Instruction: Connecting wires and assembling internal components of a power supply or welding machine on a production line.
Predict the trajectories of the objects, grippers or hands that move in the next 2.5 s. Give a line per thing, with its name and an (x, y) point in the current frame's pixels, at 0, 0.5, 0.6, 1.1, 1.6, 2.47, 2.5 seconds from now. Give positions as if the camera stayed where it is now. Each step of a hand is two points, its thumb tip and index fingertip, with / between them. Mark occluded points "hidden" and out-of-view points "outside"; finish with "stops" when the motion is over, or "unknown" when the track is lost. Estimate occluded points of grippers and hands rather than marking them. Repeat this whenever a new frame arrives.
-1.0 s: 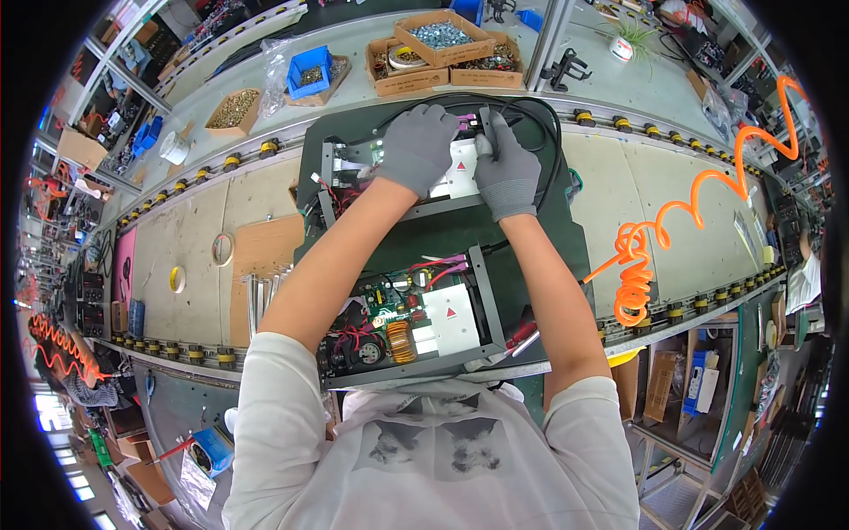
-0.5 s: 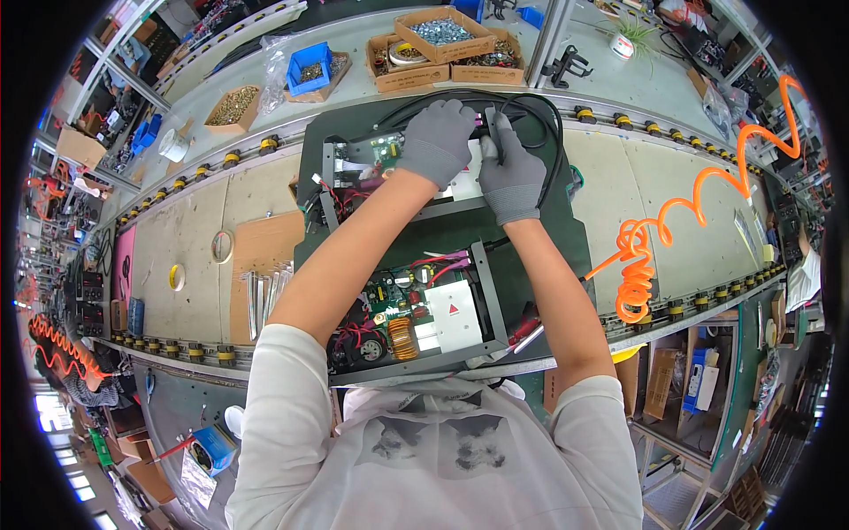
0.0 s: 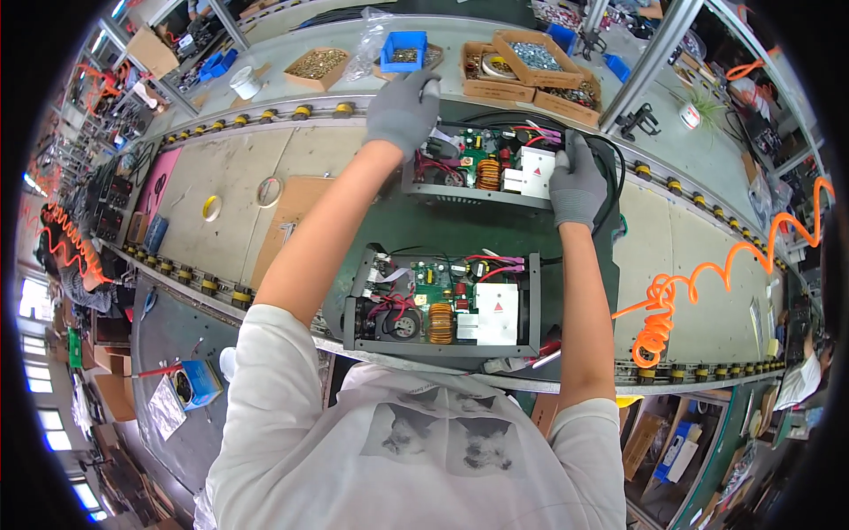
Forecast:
open power supply chassis with circuit board: (486, 166) (476, 182) (477, 182) (476, 184) (480, 185) (475, 180) (475, 180)
flat grey ribbon cable: (443, 135) (443, 135) (443, 135) (428, 146) (433, 146) (430, 161) (429, 162)
left hand: (436, 90)/(434, 84) (428, 110)/(433, 124) (428, 108)/(433, 125) (417, 103)/(432, 124) (421, 108)/(437, 126) (432, 111)/(436, 114) (432, 111)/(436, 113)
right hand: (559, 152)/(572, 133) (545, 176)/(552, 156) (512, 171)/(512, 156) (457, 155)/(450, 151) (455, 159)/(453, 162) (425, 206)/(439, 179) (428, 206)/(440, 180)

